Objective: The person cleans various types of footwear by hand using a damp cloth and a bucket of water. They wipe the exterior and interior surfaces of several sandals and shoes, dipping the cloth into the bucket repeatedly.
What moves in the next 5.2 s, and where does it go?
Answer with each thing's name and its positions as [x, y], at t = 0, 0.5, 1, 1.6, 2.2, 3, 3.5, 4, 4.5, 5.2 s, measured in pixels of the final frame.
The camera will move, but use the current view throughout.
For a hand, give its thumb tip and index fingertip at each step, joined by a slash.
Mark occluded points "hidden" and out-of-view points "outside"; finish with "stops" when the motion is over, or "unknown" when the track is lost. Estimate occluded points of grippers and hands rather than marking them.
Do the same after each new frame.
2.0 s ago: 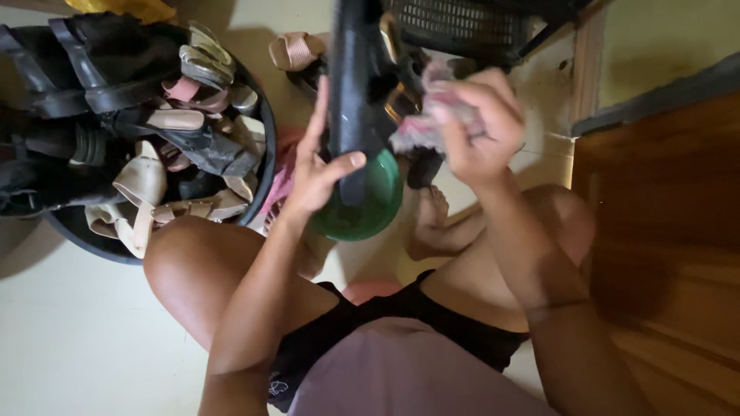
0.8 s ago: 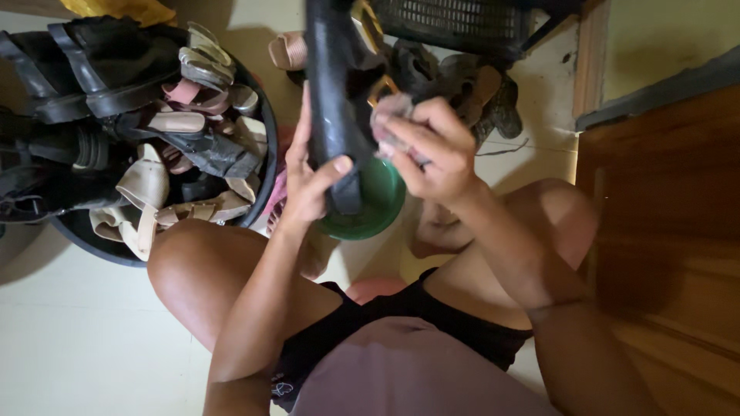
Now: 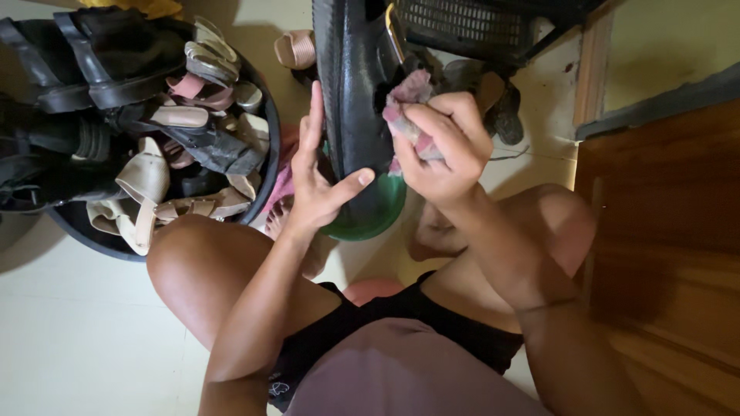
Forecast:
black sandal with gold buckles: [354, 95] [362, 105] [329, 94] [365, 114] [366, 116] [380, 104] [401, 116] [400, 125] [374, 116] [377, 128]
pinkish-grey patterned cloth: [412, 116] [436, 158] [386, 157] [398, 125] [399, 128] [411, 126] [447, 100] [483, 74] [419, 117] [438, 104]
left hand: [374, 173]/[313, 89] [366, 175]/[326, 88] [320, 162]/[324, 107] [331, 206]/[343, 134] [326, 208]/[342, 149] [384, 200]/[351, 107] [393, 205]/[366, 112] [364, 215]/[371, 146] [351, 211]/[352, 148] [351, 216]/[350, 153]
right hand: [395, 113]/[411, 101] [433, 141]/[444, 129] [396, 158]/[400, 154] [400, 150]/[403, 125] [411, 151]/[407, 131] [403, 129]/[417, 125] [432, 87]/[443, 85] [476, 60]/[484, 57] [416, 121]/[415, 105] [435, 93]/[442, 82]

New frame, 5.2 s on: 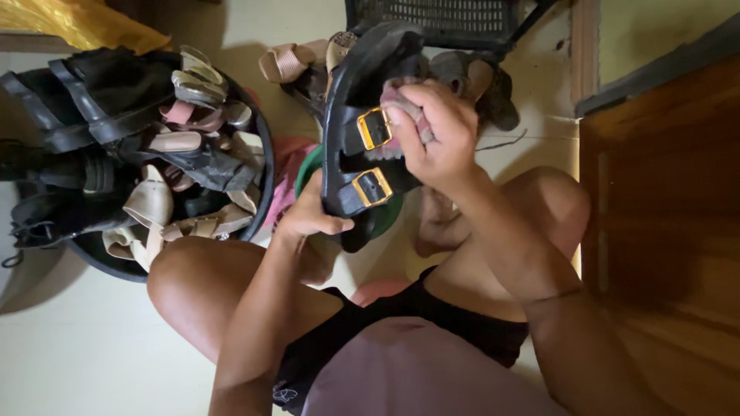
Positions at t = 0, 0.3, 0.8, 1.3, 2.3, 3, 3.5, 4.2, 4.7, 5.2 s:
black sandal with gold buckles: [364, 139] [359, 133] [363, 134] [364, 138] [367, 142] [376, 153] [381, 160] [341, 103] [360, 121] [332, 104]
pinkish-grey patterned cloth: [405, 113] [400, 98] [408, 95] [401, 113] [432, 104] [482, 62] [420, 74] [371, 135] [350, 53] [337, 105]
left hand: [346, 227]/[342, 165] [342, 223]/[337, 159] [339, 225]/[336, 166] [343, 221]/[337, 162] [336, 230]/[337, 163] [327, 233]/[351, 176] [336, 231]/[356, 180] [354, 183]/[352, 151] [371, 201]/[363, 148] [347, 190]/[344, 143]
right hand: [401, 102]/[406, 91] [400, 99]/[400, 83] [404, 97]/[395, 84] [407, 94]/[401, 84] [427, 74]/[433, 71] [501, 59]/[518, 24] [429, 87]/[424, 76] [364, 190]/[372, 145] [349, 102]/[341, 69] [331, 136]/[317, 95]

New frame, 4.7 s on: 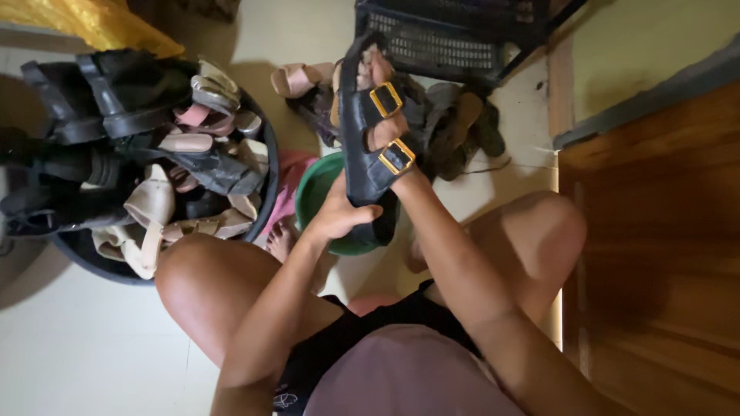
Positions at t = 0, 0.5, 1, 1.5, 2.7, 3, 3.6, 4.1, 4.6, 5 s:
black sandal with gold buckles: [370, 133] [345, 116] [357, 128] [331, 120] [382, 138] [387, 146] [345, 124] [321, 120] [319, 132] [338, 139]
pinkish-grey patterned cloth: [368, 69] [354, 115] [369, 129] [380, 191] [405, 98] [410, 76] [359, 189] [356, 165] [367, 181] [381, 193]
left hand: [377, 210]/[371, 159] [354, 197]/[353, 153] [365, 207]/[348, 143] [338, 181]/[345, 146] [390, 214]/[354, 134] [389, 220]/[362, 137] [331, 165]/[352, 160] [295, 159]/[332, 144] [295, 165]/[324, 149] [309, 186]/[333, 148]
right hand: [362, 114]/[358, 83] [346, 144]/[337, 105] [368, 165]/[366, 151] [393, 198]/[385, 172] [386, 158]/[374, 139] [383, 163]/[377, 144] [351, 161]/[341, 133] [358, 198]/[339, 176] [364, 205]/[353, 184] [382, 193]/[384, 171]

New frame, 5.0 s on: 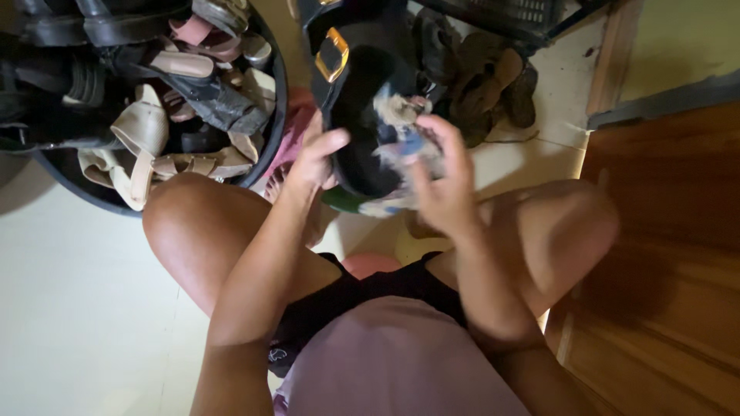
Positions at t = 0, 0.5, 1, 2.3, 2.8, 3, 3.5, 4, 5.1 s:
black sandal with gold buckles: [361, 79] [414, 108] [422, 135] [419, 135] [424, 139] [426, 139] [430, 154] [439, 180] [338, 79]
pinkish-grey patterned cloth: [405, 148] [535, 48] [463, 52] [568, 47] [544, 58] [594, 67] [502, 103] [518, 95] [373, 138]
left hand: [323, 131]/[353, 89] [370, 192]/[385, 122] [386, 199]/[403, 141] [368, 205]/[393, 154] [373, 208]/[399, 145] [373, 216]/[400, 144] [373, 219]/[407, 149] [386, 232]/[419, 180] [358, 129]/[369, 110]
right hand: [405, 148]/[411, 122] [548, 66]/[556, 32] [459, 51]/[471, 47] [562, 50]/[582, 24] [552, 57]/[558, 42] [621, 67]/[621, 28] [499, 107]/[486, 74] [491, 101]/[542, 70] [367, 149]/[374, 138]

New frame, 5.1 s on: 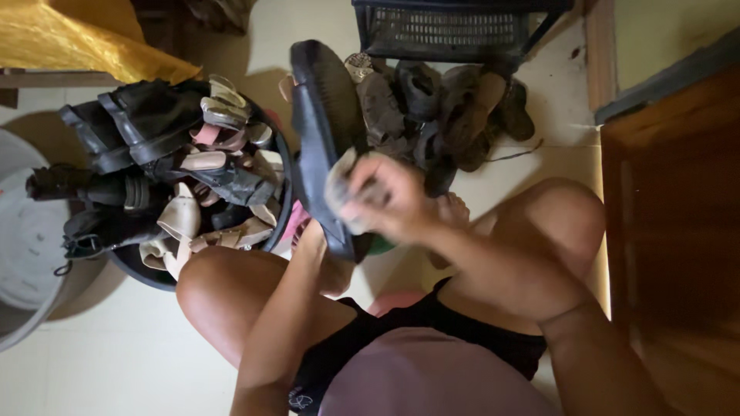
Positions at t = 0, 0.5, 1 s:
black sandal with gold buckles: [326, 144] [357, 172] [342, 149]
pinkish-grey patterned cloth: [349, 191] [366, 145] [478, 99]
left hand: [350, 182]/[359, 164] [364, 204]/[386, 206] [351, 197]/[355, 182]
right hand: [345, 201]/[351, 190] [367, 147]/[364, 140] [492, 56]/[500, 44]

